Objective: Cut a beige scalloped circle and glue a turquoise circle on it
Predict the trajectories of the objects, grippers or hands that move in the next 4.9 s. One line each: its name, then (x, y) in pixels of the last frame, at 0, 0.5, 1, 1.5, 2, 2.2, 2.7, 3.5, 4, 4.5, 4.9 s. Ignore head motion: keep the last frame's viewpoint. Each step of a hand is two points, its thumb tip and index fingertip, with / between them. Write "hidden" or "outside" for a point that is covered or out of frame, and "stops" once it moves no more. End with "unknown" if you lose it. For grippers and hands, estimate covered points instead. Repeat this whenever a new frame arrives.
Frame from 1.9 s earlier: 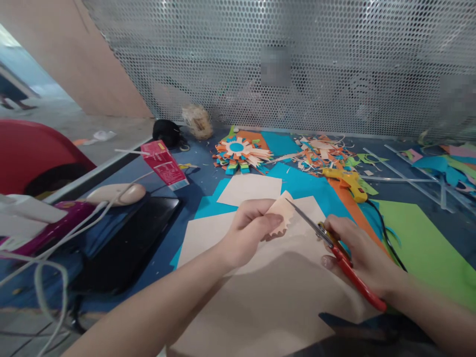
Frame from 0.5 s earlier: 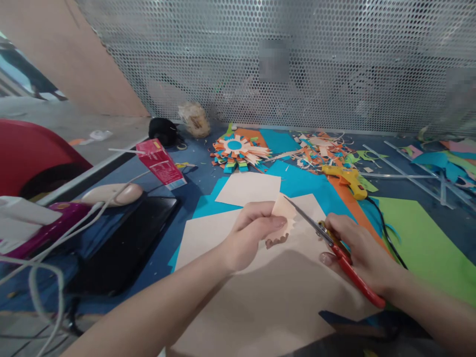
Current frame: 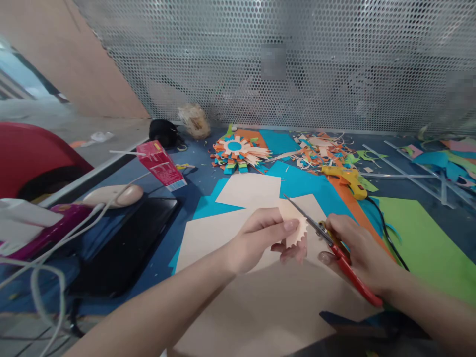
beige scalloped paper circle: (295, 223) (281, 193) (275, 186) (279, 189) (281, 192) (282, 193) (286, 195) (289, 197) (289, 197) (297, 209) (301, 209)
left hand: (305, 221)/(295, 250) (291, 192)/(292, 210) (276, 179)/(271, 190) (270, 183)/(270, 184) (272, 184)/(272, 184) (275, 186)/(274, 186) (277, 190)/(275, 188) (283, 192)/(279, 195) (283, 191)/(278, 193) (299, 201)/(288, 207) (298, 203)/(289, 211)
right hand: (312, 248)/(337, 248) (315, 244)/(336, 245) (315, 238)/(338, 242) (316, 245)/(337, 243) (316, 246)/(336, 244) (317, 245)/(337, 244) (317, 244)/(337, 244) (315, 242)/(334, 242) (314, 239)/(334, 241) stops

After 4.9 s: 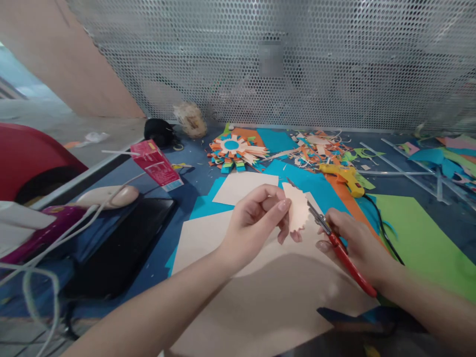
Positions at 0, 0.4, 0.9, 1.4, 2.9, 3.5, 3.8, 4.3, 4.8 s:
beige scalloped paper circle: (297, 207) (288, 195) (277, 187) (275, 191) (275, 199) (277, 199) (286, 201) (298, 211) (296, 205)
left hand: (293, 201)/(285, 209) (280, 191)/(281, 190) (267, 181)/(269, 177) (266, 189)/(262, 185) (284, 200)/(273, 196) (283, 200)/(274, 195) (286, 196)/(276, 192) (292, 199)/(288, 208) (292, 200)/(286, 203)
right hand: (310, 236)/(333, 239) (315, 236)/(333, 239) (317, 244)/(331, 242) (316, 245)/(332, 243) (313, 244)/(329, 243) (314, 242)/(331, 243) (318, 238)/(332, 240) stops

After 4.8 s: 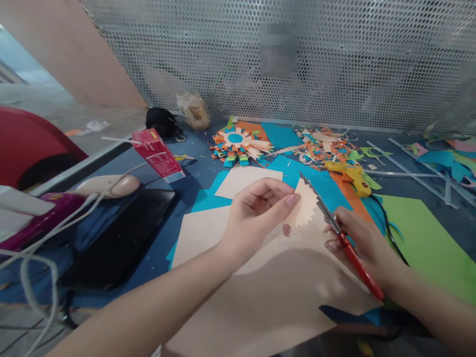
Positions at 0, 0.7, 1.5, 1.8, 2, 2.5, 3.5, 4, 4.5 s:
scissors with red and yellow handles: (340, 235) (339, 235) (337, 236) (337, 236) (337, 236) (338, 233) (341, 235) (342, 233) (327, 207)
beige scalloped paper circle: (305, 202) (288, 191) (272, 182) (273, 183) (275, 184) (297, 199) (306, 208) (302, 195) (282, 170)
left hand: (301, 196)/(294, 200) (281, 185)/(281, 175) (278, 179)/(272, 165) (280, 179)/(274, 170) (282, 179)/(275, 171) (293, 193)/(290, 191) (301, 199)/(296, 201) (299, 196)/(294, 191) (277, 178)/(281, 155)
right hand: (324, 234)/(336, 238) (320, 241)/(337, 240) (320, 242)/(335, 241) (319, 241)/(333, 241) (318, 240)/(334, 240) (322, 236)/(336, 239) (322, 237)/(335, 241) (322, 233)/(336, 237) (318, 211)/(328, 198)

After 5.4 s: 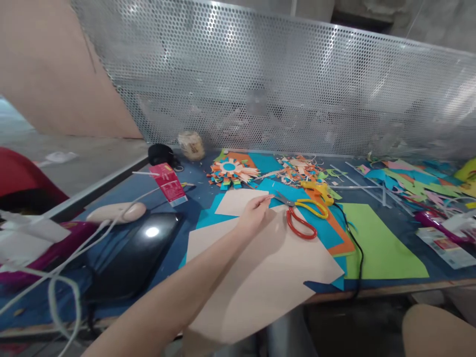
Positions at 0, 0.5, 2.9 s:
large beige paper sheet: (259, 264) (259, 264) (270, 288)
left hand: (273, 198)/(275, 198) (268, 197)/(266, 196) (250, 233)/(233, 225)

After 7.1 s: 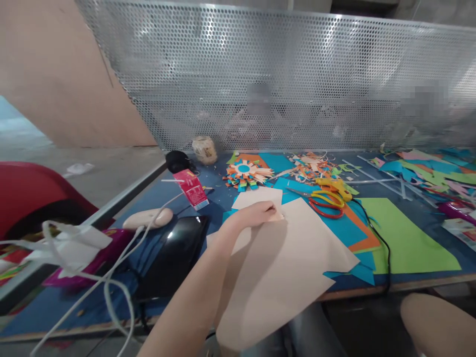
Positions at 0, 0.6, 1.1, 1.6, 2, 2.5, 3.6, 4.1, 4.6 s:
beige scalloped paper circle: (277, 213) (290, 235) (276, 216) (297, 212) (304, 211) (299, 213) (298, 209) (299, 214) (298, 218)
left hand: (279, 215)/(275, 215) (288, 237)/(291, 240) (283, 217)/(275, 217) (296, 212)/(290, 216) (302, 218)/(293, 220) (302, 202)/(288, 211) (296, 209)/(285, 201) (297, 215)/(289, 204) (294, 225)/(292, 217)

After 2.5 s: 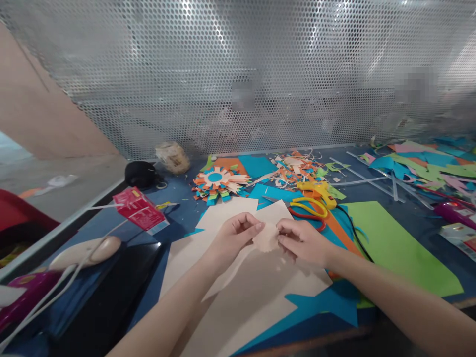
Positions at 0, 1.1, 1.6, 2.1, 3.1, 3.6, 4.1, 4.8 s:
beige scalloped paper circle: (266, 237) (269, 229) (271, 234) (270, 238) (267, 247) (267, 250) (267, 255) (267, 254)
left hand: (270, 222)/(257, 231) (267, 229)/(257, 216) (269, 234)/(264, 218) (267, 246)/(267, 234) (241, 223)/(242, 210) (234, 216)/(223, 203) (231, 214)/(217, 200) (220, 211)/(216, 197)

